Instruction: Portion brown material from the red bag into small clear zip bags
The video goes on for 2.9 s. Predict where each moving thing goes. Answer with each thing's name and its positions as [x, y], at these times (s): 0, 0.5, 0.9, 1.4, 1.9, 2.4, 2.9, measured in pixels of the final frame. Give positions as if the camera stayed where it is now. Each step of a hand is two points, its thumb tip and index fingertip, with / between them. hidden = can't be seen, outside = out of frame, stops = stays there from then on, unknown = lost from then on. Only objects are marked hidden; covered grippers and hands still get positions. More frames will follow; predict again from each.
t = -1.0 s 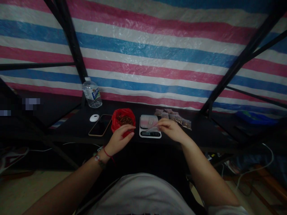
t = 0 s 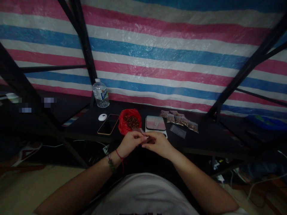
small clear zip bag: [144, 136] [143, 136] [143, 135] [140, 133] [141, 134] [143, 140] [144, 146]
left hand: [147, 138]/[145, 141] [147, 139]/[146, 141] [146, 139]/[146, 144] [142, 140]/[140, 145] [145, 143]/[144, 144] [146, 149]/[146, 132] [148, 154]/[149, 139]
right hand: [143, 145]/[140, 137] [146, 141]/[140, 138] [146, 141]/[143, 140] [150, 137]/[148, 137] [148, 141]/[144, 144] [144, 144]/[140, 139] [144, 151]/[146, 148]

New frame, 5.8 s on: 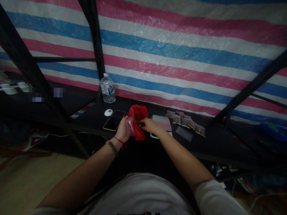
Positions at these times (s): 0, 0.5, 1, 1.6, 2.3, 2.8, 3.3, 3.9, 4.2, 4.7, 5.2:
small clear zip bag: [129, 125] [127, 124] [125, 123] [124, 121] [123, 121] [124, 121] [128, 119] [146, 135] [149, 140] [145, 147] [145, 145]
small clear measuring cup: [141, 124] [141, 121] [141, 119] [139, 120] [139, 118] [145, 116] [153, 117] [163, 121] stops
left hand: [130, 116]/[136, 116] [124, 116]/[133, 118] [122, 116]/[128, 118] [122, 115]/[130, 116] [122, 114]/[131, 115] [124, 113]/[130, 114] [132, 120]/[131, 116] [151, 144]/[151, 130] [153, 147]/[154, 134] [149, 154]/[157, 140] [149, 156]/[154, 142]
right hand: [142, 128]/[138, 125] [141, 125]/[137, 121] [141, 123]/[140, 118] [142, 121]/[139, 119] [140, 122]/[139, 117] [143, 120]/[143, 115] [151, 121]/[152, 114] [162, 123]/[164, 116] [152, 141]/[150, 144] [145, 150]/[144, 150] [145, 150]/[147, 149]

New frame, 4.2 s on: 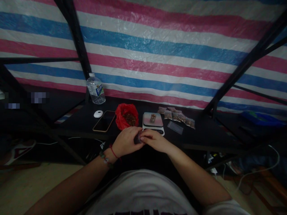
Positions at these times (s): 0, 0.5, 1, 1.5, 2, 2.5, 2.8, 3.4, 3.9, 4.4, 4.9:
small clear zip bag: [139, 137] [136, 144] [136, 143] [135, 138] [129, 133] [129, 133] [129, 133] [129, 133] [130, 131] [130, 130] [124, 126]
small clear measuring cup: [153, 118] [153, 118] [153, 118] [153, 119] [145, 115] [131, 118] [131, 118] [144, 115] [156, 115] [155, 117] [154, 117]
left hand: [143, 143]/[144, 131] [139, 151]/[147, 136] [139, 153]/[143, 139] [137, 145]/[138, 136] [133, 137]/[128, 135] [133, 137]/[128, 135] [133, 137]/[128, 135] [133, 137]/[128, 135] [135, 136]/[132, 131] [135, 134]/[133, 128] [129, 128]/[127, 126]
right hand: [141, 138]/[140, 141] [136, 148]/[135, 148] [136, 148]/[138, 146] [150, 123]/[151, 118] [144, 119]/[143, 111] [132, 121]/[130, 118] [132, 122]/[130, 118] [142, 118]/[142, 114] [155, 116]/[157, 109] [155, 115]/[158, 108] [165, 114]/[162, 112]

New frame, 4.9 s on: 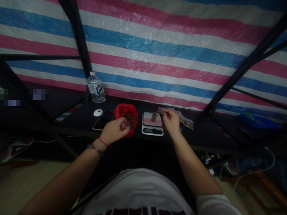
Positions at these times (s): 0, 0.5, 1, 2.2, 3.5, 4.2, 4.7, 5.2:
small clear zip bag: [124, 125] [125, 125] [124, 126] [134, 131] [127, 126] [127, 127] [127, 122] [124, 121]
small clear measuring cup: [154, 117] [154, 117] [154, 117] [142, 127] [134, 121] [133, 117] [135, 119] [132, 120]
left hand: [129, 127]/[126, 125] [129, 128]/[125, 125] [128, 129]/[123, 128] [139, 137]/[137, 129] [128, 130]/[128, 128] [131, 130]/[130, 130] [128, 125]/[126, 123] [128, 125]/[126, 123]
right hand: [165, 114]/[162, 112] [166, 121]/[163, 119] [163, 121]/[161, 118] [140, 133]/[140, 125] [136, 123]/[132, 121] [134, 119]/[133, 115] [138, 119]/[136, 119] [132, 123]/[130, 122]

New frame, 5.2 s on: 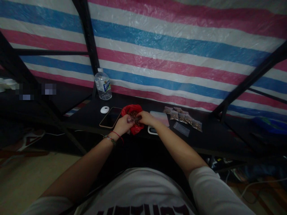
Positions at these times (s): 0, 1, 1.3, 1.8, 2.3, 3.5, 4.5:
small clear zip bag: [130, 119] [129, 118] [131, 122] [133, 123] [128, 120] [134, 127] [146, 147]
small clear measuring cup: [139, 118] [138, 116] [143, 118] [140, 121] [141, 116] [161, 117] [163, 118]
left hand: [134, 123]/[132, 122] [133, 118]/[129, 119] [135, 126]/[133, 123] [135, 126]/[134, 125] [134, 121]/[132, 121] [142, 131]/[137, 126] [150, 154]/[148, 145]
right hand: [138, 121]/[136, 121] [139, 120]/[138, 115] [144, 122]/[141, 119] [141, 124]/[137, 122] [140, 122]/[139, 116] [161, 118]/[164, 112] [145, 151]/[146, 153]

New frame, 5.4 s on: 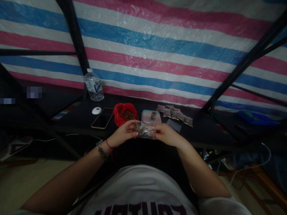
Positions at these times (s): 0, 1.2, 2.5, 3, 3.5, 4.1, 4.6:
small clear zip bag: [145, 130] [138, 135] [138, 135] [136, 134] [134, 139] [143, 133] [142, 134]
small clear measuring cup: [153, 115] [154, 116] [144, 129] [152, 120] [152, 115] stops
left hand: [138, 133]/[140, 122] [143, 139]/[143, 133] [144, 140]/[143, 131] [141, 136]/[141, 130] [140, 137]/[142, 130] [144, 139]/[145, 135] [139, 130]/[139, 128]
right hand: [149, 136]/[142, 132] [151, 118]/[151, 115] [144, 136]/[139, 124] [150, 123]/[150, 115] [150, 119]/[151, 111] [146, 130]/[147, 129] [145, 130]/[145, 129]

